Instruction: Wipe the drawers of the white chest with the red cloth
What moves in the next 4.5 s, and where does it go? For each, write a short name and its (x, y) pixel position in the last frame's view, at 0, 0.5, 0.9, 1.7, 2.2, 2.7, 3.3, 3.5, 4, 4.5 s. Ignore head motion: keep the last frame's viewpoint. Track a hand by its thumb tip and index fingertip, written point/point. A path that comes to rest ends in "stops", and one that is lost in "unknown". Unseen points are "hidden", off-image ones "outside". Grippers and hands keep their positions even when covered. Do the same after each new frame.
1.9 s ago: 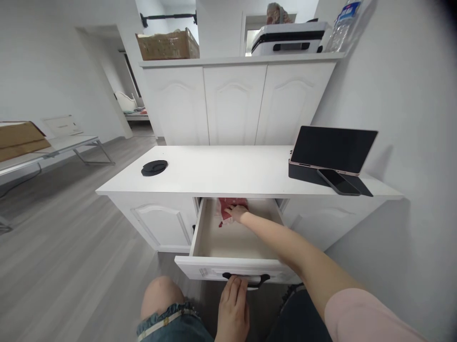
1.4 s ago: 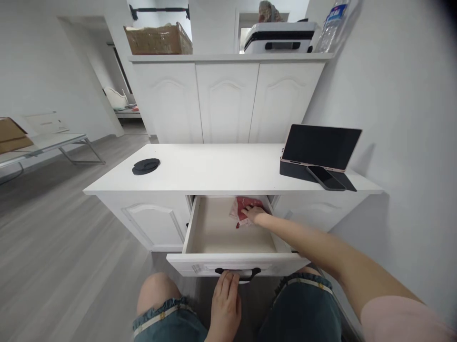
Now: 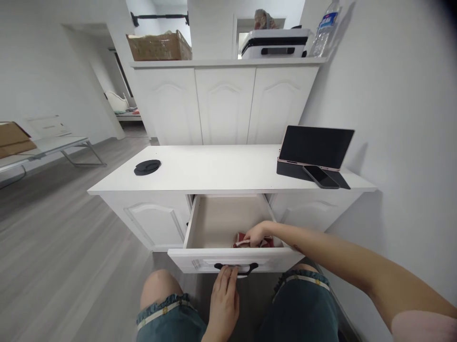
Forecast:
red cloth: (248, 240) (224, 243) (222, 231) (286, 237) (263, 249) (203, 255) (232, 262) (263, 263) (269, 253) (274, 253)
white drawer with black handle: (231, 244) (232, 251) (231, 250) (231, 232) stops
left hand: (227, 290)/(237, 268) (227, 291)/(237, 268) (224, 290)/(237, 266) (224, 275)/(236, 252) (228, 274)/(235, 252) (222, 315)/(228, 292) (214, 285)/(225, 275) (222, 287)/(232, 282) (221, 288)/(229, 273) (227, 275)/(235, 255)
right hand: (257, 251)/(248, 253) (226, 253)/(216, 250) (223, 237)/(215, 223) (289, 257)/(283, 233) (260, 269)/(255, 248) (200, 271)/(188, 254) (226, 275)/(218, 267) (262, 273)/(247, 260) (268, 265)/(258, 245) (273, 266)/(262, 246)

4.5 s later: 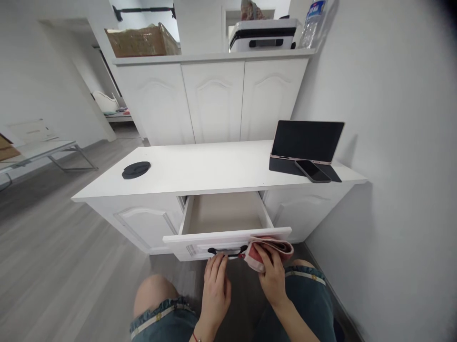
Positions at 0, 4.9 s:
red cloth: (267, 252) (240, 314)
white drawer with black handle: (226, 231) (224, 206)
left hand: (221, 277)/(229, 256) (223, 246)/(225, 230)
right hand: (266, 265)/(255, 245) (241, 309)/(243, 315)

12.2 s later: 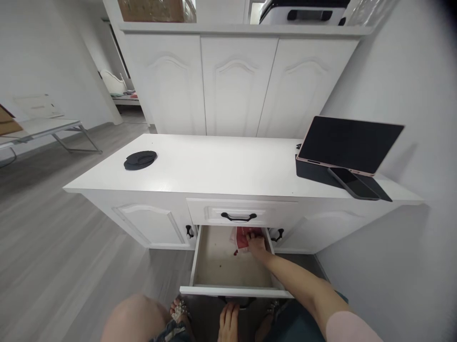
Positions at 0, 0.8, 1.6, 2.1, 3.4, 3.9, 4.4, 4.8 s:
red cloth: (248, 238) hidden (250, 257) (271, 275) (214, 288) (234, 287) (252, 287) (266, 287)
white drawer with black handle: (233, 274) (233, 274) (235, 273) (236, 271) (237, 265) stops
left hand: (228, 330)/(238, 305) outside/(237, 305) outside/(238, 306) (225, 338)/(237, 299) (226, 334)/(237, 331) unknown

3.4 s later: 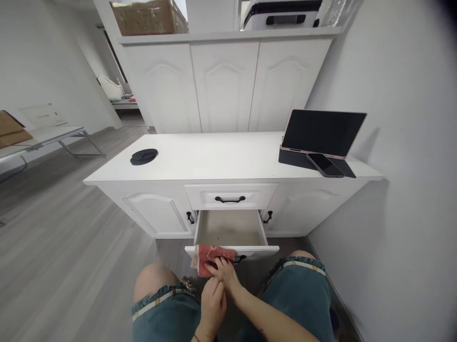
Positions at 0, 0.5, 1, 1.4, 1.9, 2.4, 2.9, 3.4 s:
red cloth: (212, 258) (229, 258) (244, 258) (256, 258) (226, 253) (263, 250) (256, 256) (251, 271)
white drawer with black handle: (230, 239) (230, 239) (231, 240) (231, 239) (230, 237) (229, 239) (229, 236) (230, 230)

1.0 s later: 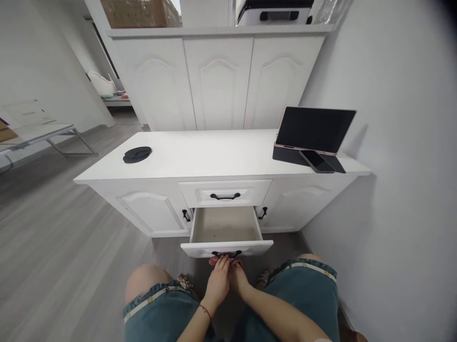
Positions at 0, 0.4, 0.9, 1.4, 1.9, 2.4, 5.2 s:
red cloth: (240, 254) (252, 253) (221, 249) (258, 245) (251, 251) (247, 266) hidden
white drawer with black handle: (226, 237) (226, 236) (226, 234) (225, 236) (225, 232) (226, 227) (225, 214)
left hand: (224, 277)/(231, 259) (216, 276)/(223, 255) (214, 284)/(222, 259) (213, 283)/(223, 254) (214, 275)/(222, 248) (213, 262)/(223, 238) (217, 270)/(219, 263)

